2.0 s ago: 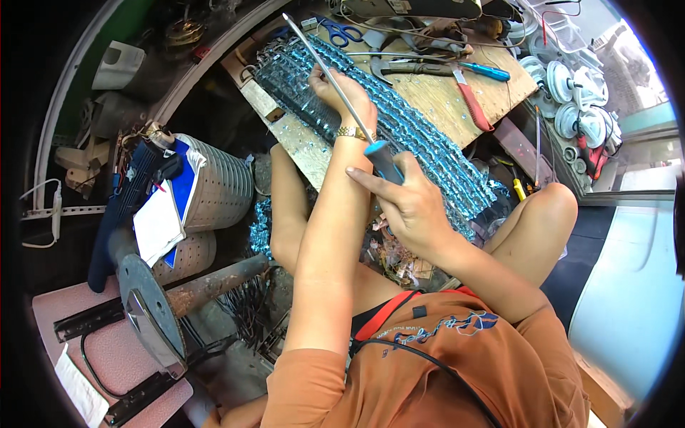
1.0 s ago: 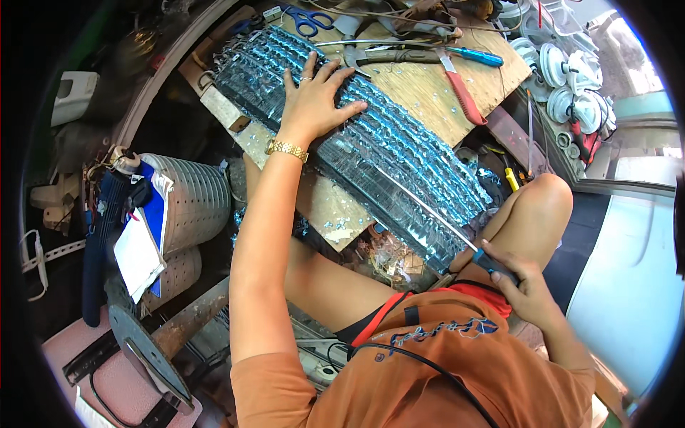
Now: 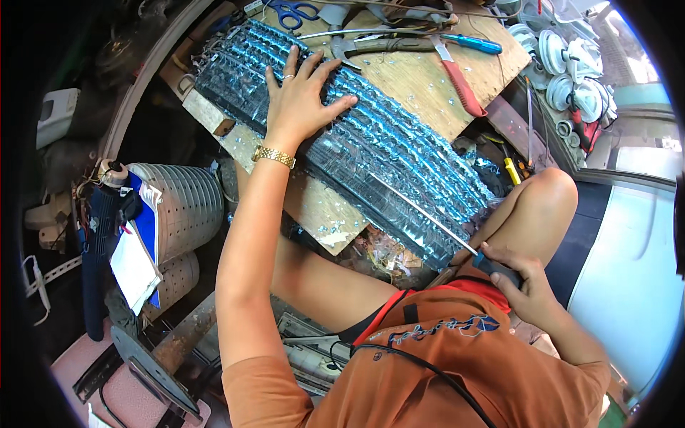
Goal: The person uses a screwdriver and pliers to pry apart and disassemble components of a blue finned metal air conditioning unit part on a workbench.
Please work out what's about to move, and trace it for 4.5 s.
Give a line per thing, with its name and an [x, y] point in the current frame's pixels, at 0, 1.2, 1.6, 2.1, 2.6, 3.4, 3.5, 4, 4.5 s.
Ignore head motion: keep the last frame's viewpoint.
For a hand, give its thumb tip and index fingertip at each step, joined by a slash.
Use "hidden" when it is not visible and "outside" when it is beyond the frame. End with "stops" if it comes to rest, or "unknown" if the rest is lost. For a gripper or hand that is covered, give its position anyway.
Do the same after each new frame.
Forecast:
long screwdriver with black and blue handle: [447, 231] [457, 249] [452, 244] [454, 242] [458, 230] [444, 231] [443, 230] [465, 233] [465, 225]
right hand: [495, 278]/[483, 253] [498, 292]/[491, 268] [493, 289]/[485, 267] [496, 289]/[489, 267] [503, 275]/[495, 252] [490, 282]/[483, 262] [490, 281]/[482, 261] [504, 281]/[497, 261] [507, 275]/[501, 250]

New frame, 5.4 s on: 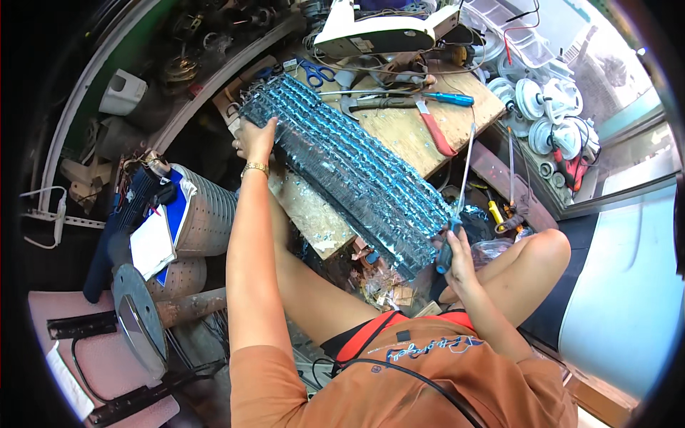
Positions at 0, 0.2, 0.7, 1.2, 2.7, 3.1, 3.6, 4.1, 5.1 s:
blue finned metal coil: [348, 171] [351, 175] [366, 180] [376, 176] [360, 181] stops
long screwdriver with black and blue handle: [461, 200] [463, 202] [493, 176] [430, 115] [341, 112] stops
red utility knife: [432, 127] [432, 127] [432, 127] [432, 127] [397, 159] [394, 162] [399, 156] [412, 157] [398, 161]
left hand: [272, 121]/[237, 123] [271, 132]/[245, 145] [297, 173]/[283, 165] [324, 214]/[299, 212] [304, 146]/[287, 130] stops
right hand: [448, 234]/[445, 228] [451, 230]/[447, 225] [487, 203]/[483, 197] [457, 150]/[461, 135] [333, 171]/[330, 166] [330, 174]/[332, 170] [336, 175]/[338, 174] [340, 172]/[345, 171] [332, 177]/[336, 175]

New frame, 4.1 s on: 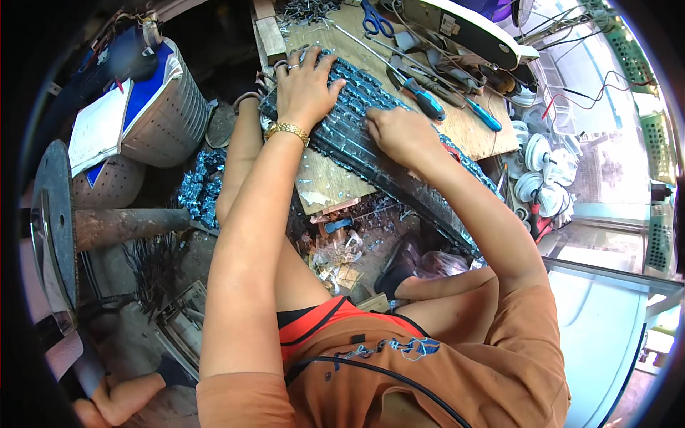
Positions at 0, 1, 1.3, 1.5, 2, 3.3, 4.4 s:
red utility knife: [449, 151] [434, 147] [437, 148] [439, 150] [459, 162] [459, 160] [492, 205]
right hand: [369, 127]/[371, 128] [357, 128]/[359, 127] [362, 133]/[362, 131] [363, 134]/[364, 132] [380, 142]/[381, 141] [377, 142]/[382, 141] [426, 180]/[433, 178]

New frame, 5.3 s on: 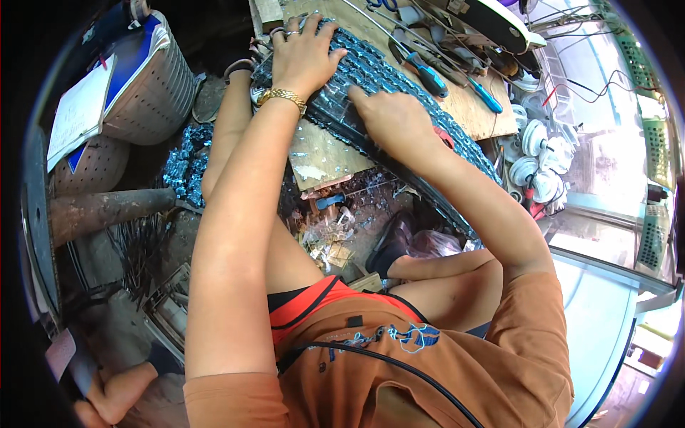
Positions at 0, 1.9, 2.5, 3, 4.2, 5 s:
blue finned metal coil: [375, 118] [408, 131] [401, 126] [388, 128] [389, 132] [390, 134]
long screwdriver with black and blue handle: [398, 44] [398, 44] [398, 44] [388, 39] [468, 193] [463, 193]
red utility knife: [443, 137] [506, 134] [463, 98] stops
left hand: [342, 49]/[333, 22] [340, 48]/[337, 23] [330, 45]/[332, 23] [327, 44]/[327, 21] [320, 41]/[306, 10] [319, 41]/[304, 9]
right hand: [367, 110]/[361, 101] [472, 110]/[472, 103] [398, 285]/[365, 252] [407, 75]/[418, 61] [501, 231]/[483, 215] [493, 234]/[481, 210]

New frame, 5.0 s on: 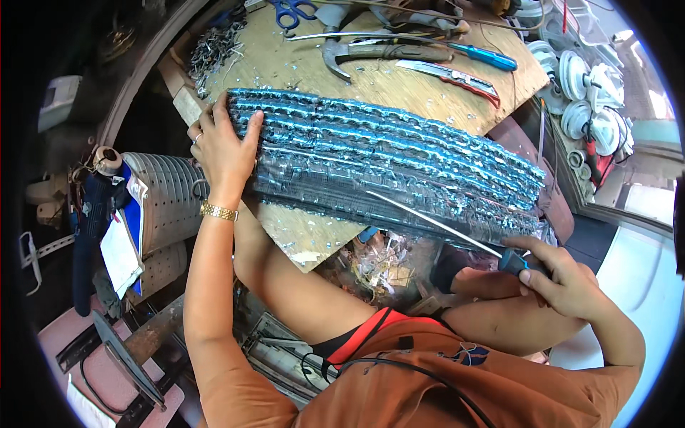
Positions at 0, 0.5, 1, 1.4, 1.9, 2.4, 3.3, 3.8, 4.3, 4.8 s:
long screwdriver with black and blue handle: [471, 241] [470, 236] [473, 238] [465, 245] [468, 241] [466, 243] [447, 248] [470, 239] [464, 230] [479, 238]
right hand: [523, 278]/[509, 243] [527, 264]/[502, 247] [524, 271]/[501, 242] [524, 285]/[496, 262] [521, 276]/[498, 255] [522, 281]/[498, 261] [491, 289]/[472, 272] [518, 276]/[497, 255] [520, 266]/[496, 250] [529, 275]/[506, 256]

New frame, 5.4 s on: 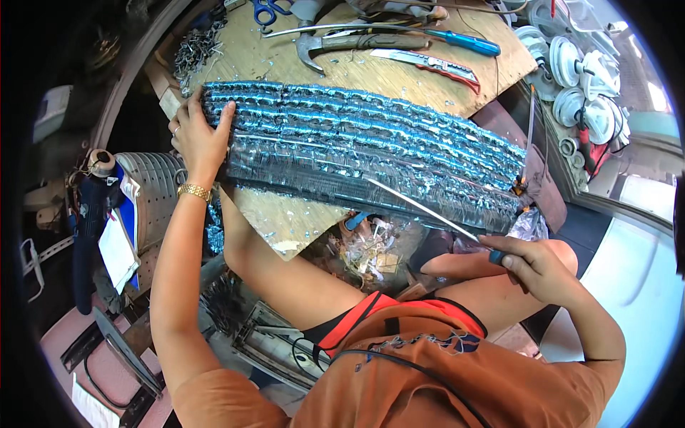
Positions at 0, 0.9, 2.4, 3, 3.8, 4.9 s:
blue finned metal coil: [366, 153] [368, 155] [363, 146] [361, 146] [357, 137] [364, 142]
long screwdriver with black and blue handle: [455, 227] [477, 233] [349, 58] [348, 68] stops
right hand: [506, 265]/[483, 245] [518, 270]/[498, 250] [412, 56]/[419, 48] [429, 86]/[429, 65] [407, 178]/[396, 167] [427, 158]/[434, 143]

